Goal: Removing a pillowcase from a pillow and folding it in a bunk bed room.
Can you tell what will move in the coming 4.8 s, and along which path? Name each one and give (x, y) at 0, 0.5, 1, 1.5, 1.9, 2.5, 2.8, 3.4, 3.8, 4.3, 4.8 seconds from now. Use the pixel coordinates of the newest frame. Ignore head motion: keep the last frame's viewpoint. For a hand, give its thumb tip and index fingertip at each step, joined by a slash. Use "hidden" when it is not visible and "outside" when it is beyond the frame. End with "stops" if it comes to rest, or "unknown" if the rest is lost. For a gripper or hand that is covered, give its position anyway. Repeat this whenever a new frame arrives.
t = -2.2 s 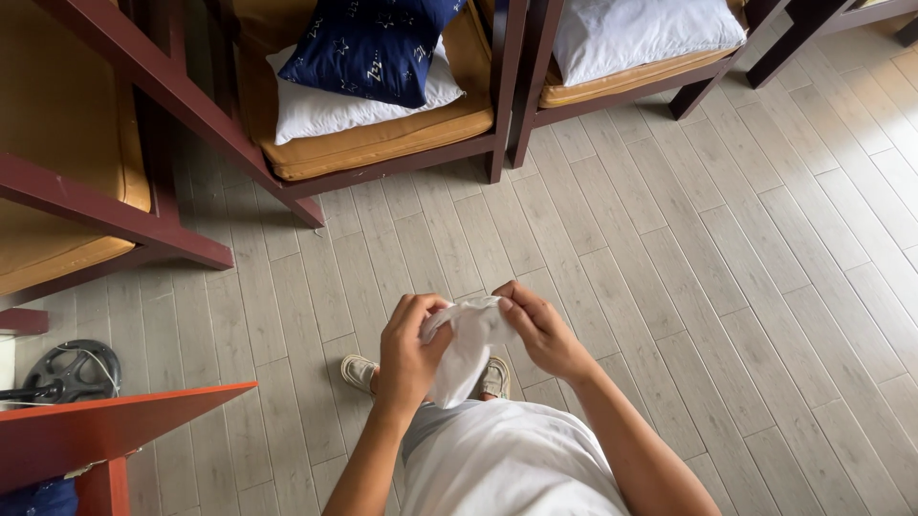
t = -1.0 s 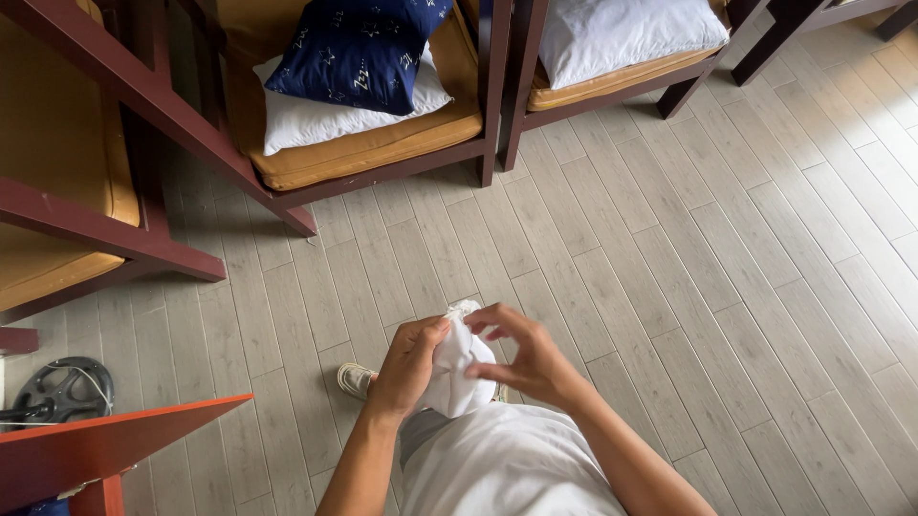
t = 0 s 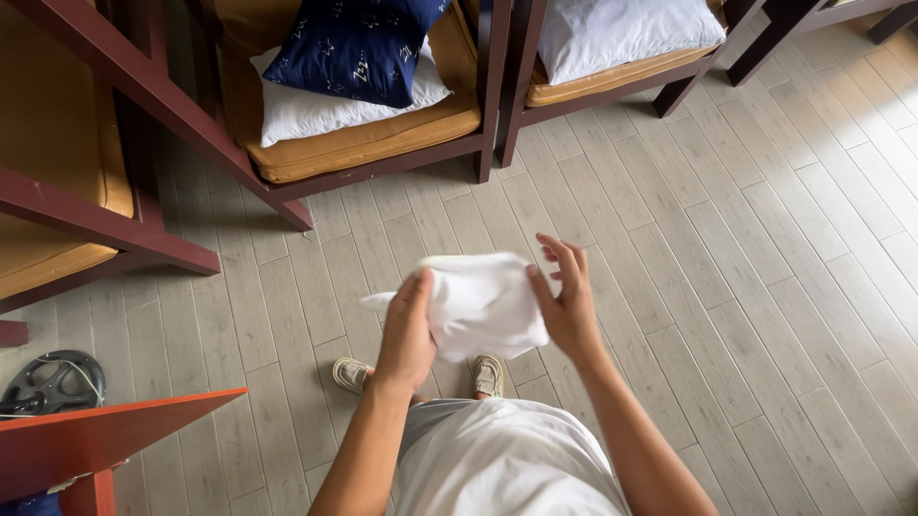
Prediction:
white pillowcase: (480, 304) (453, 294) (465, 289) (509, 314) (498, 311) (457, 317) (461, 317) (472, 318) (470, 314) (378, 300) (325, 302)
left hand: (421, 274)/(444, 269) (451, 273)/(461, 266) (380, 250)/(394, 242) (477, 322)/(456, 312) (475, 309)/(467, 288) (422, 270)/(430, 263) (458, 308)/(435, 270) (391, 286)/(406, 280) (361, 282)/(383, 272) (318, 244)/(356, 220) (144, 289)/(193, 257)
right hand: (529, 269)/(538, 239) (459, 321)/(463, 302) (500, 300)/(505, 280) (531, 275)/(515, 279) (524, 291)/(506, 302) (461, 355)/(461, 309) (484, 309)/(479, 304) (524, 294)/(525, 305) (546, 294)/(540, 290) (467, 359)/(470, 354) (483, 332)/(482, 334)

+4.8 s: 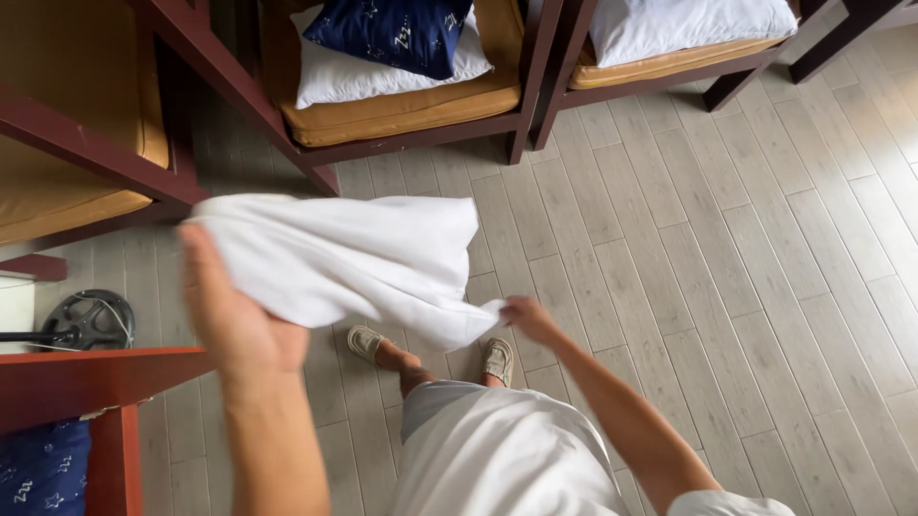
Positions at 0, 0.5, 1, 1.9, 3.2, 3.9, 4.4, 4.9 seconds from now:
white pillowcase: (351, 265) (409, 258) (503, 266) (523, 301) (485, 329) (478, 334) (521, 311) (507, 319)
left hand: (182, 235)/(230, 207) (219, 248)/(239, 242) (335, 243)/(349, 222) (491, 336)/(488, 319) (449, 291)/(436, 252) (453, 285)/(453, 283) (478, 291)/(476, 293) (508, 299)/(496, 281)
right hand: (503, 311)/(502, 313) (657, 244)/(652, 246) (693, 258)/(703, 247) (602, 256)/(601, 241) (552, 330)/(548, 302) (490, 334)/(497, 329) (506, 303)/(500, 282) (519, 295)/(516, 278)

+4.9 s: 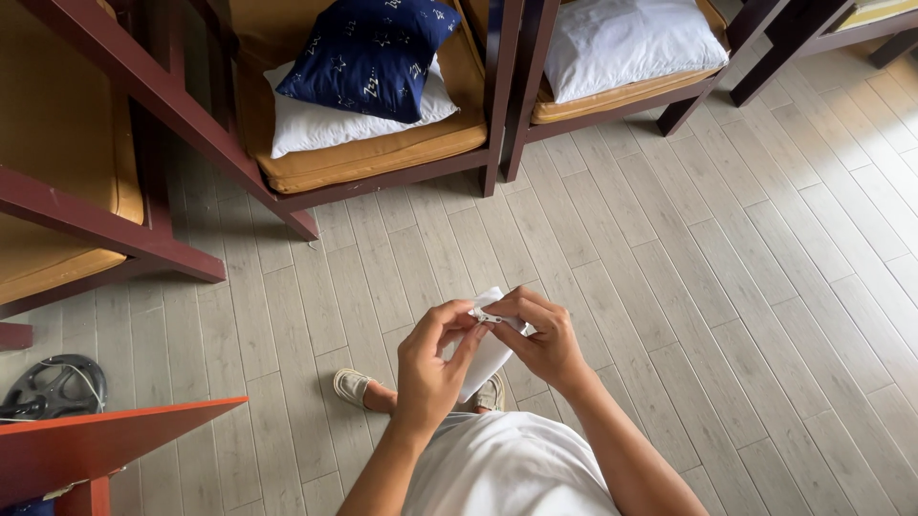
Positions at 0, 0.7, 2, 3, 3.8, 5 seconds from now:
white pillowcase: (485, 348) (494, 351) (501, 370) (501, 347) (493, 336) (507, 334)
left hand: (483, 329)/(471, 312) (480, 316)/(483, 304) (488, 347)/(488, 328) (496, 324)/(490, 321) (471, 322)/(480, 329) (463, 312)/(460, 325)
right hand: (494, 324)/(491, 308) (496, 318)/(496, 320) (501, 335)/(500, 331) (505, 323)/(506, 312) (574, 282)/(560, 280) (570, 291)/(571, 280)

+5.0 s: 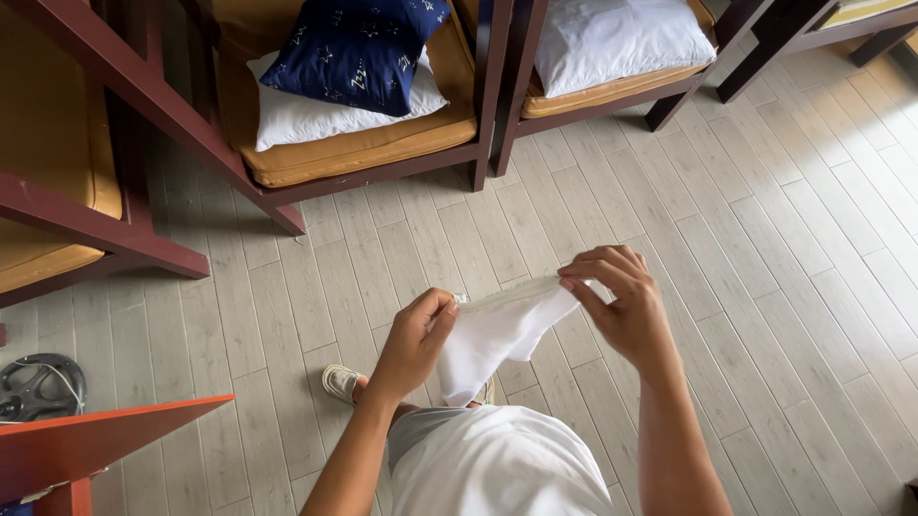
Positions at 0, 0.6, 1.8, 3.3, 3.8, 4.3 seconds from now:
white pillowcase: (499, 330) (492, 310) (512, 338) (465, 338) (476, 343) (484, 345)
left hand: (454, 308)/(451, 321) (433, 329)/(432, 317) (486, 307)/(486, 302) (438, 304)/(427, 297) (433, 298)/(437, 298) (455, 318)/(443, 312)
right hand: (562, 286)/(562, 275) (540, 288)/(537, 280) (503, 308)/(495, 297) (474, 310)/(481, 301) (484, 318)/(483, 308) (490, 316)/(488, 304)

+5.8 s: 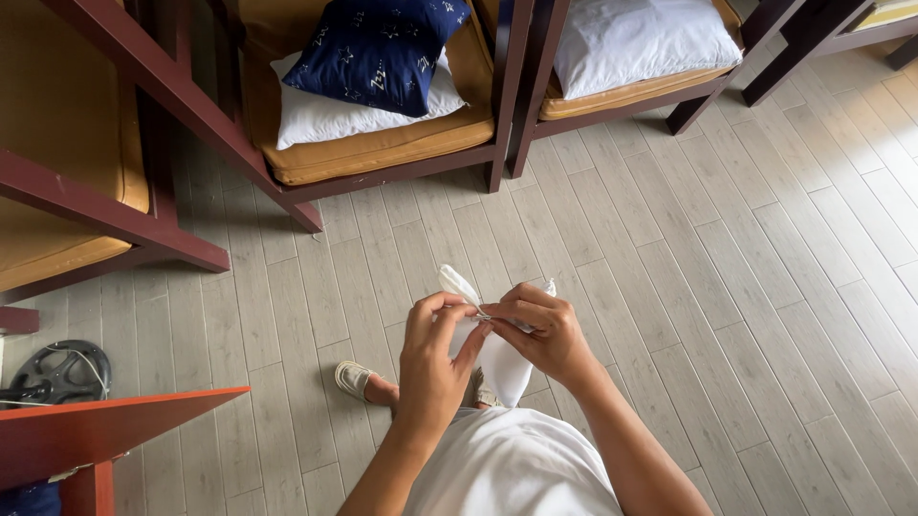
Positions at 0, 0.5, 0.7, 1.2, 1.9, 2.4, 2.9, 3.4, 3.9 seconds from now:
white pillowcase: (499, 355) (490, 345) (489, 341) (500, 342) (567, 313) (563, 298) (479, 375) (510, 372) (512, 376)
left hand: (486, 330)/(470, 310) (441, 301)/(434, 300) (432, 298)/(429, 296) (489, 327)/(479, 312) (435, 344)/(432, 333) (318, 318)/(316, 310) (158, 437)/(197, 426) (483, 232)/(492, 233) (493, 241)/(489, 229)
right hand: (490, 323)/(482, 307) (505, 319)/(501, 307) (507, 317)/(505, 306) (513, 304)/(510, 298) (678, 236)/(675, 234) (824, 220)/(812, 221) (905, 280)/(898, 253) (521, 224)/(491, 225) (512, 227)/(484, 217)

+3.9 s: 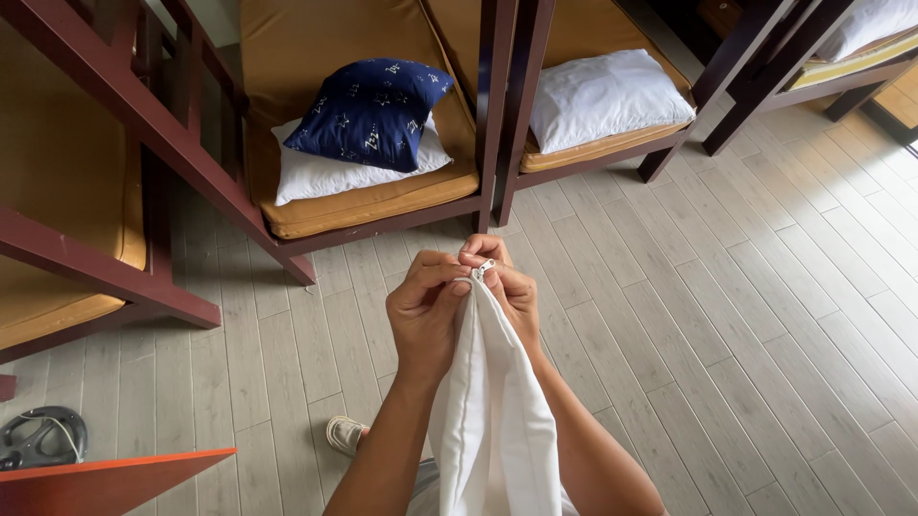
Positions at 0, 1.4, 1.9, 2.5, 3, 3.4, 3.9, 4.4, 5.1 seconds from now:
white pillowcase: (492, 409) (517, 301) (534, 304) (527, 319) (514, 322) (455, 280) (534, 367) (584, 347) (552, 355)
left hand: (468, 283)/(464, 272) (444, 226)/(437, 235) (462, 222)/(460, 236) (471, 228)/(465, 231) (471, 237)/(467, 235) (539, 310)/(526, 298) (501, 370)/(511, 349) (458, 298)/(462, 292) (456, 282)/(461, 278)
right hand: (484, 270)/(459, 262) (619, 363)/(649, 352) (619, 391)/(644, 393) (623, 406)/(657, 417) (599, 414)/(621, 411) (511, 328)/(542, 291) (590, 343)/(591, 328) (767, 407)/(780, 403) (761, 421)/(774, 409)

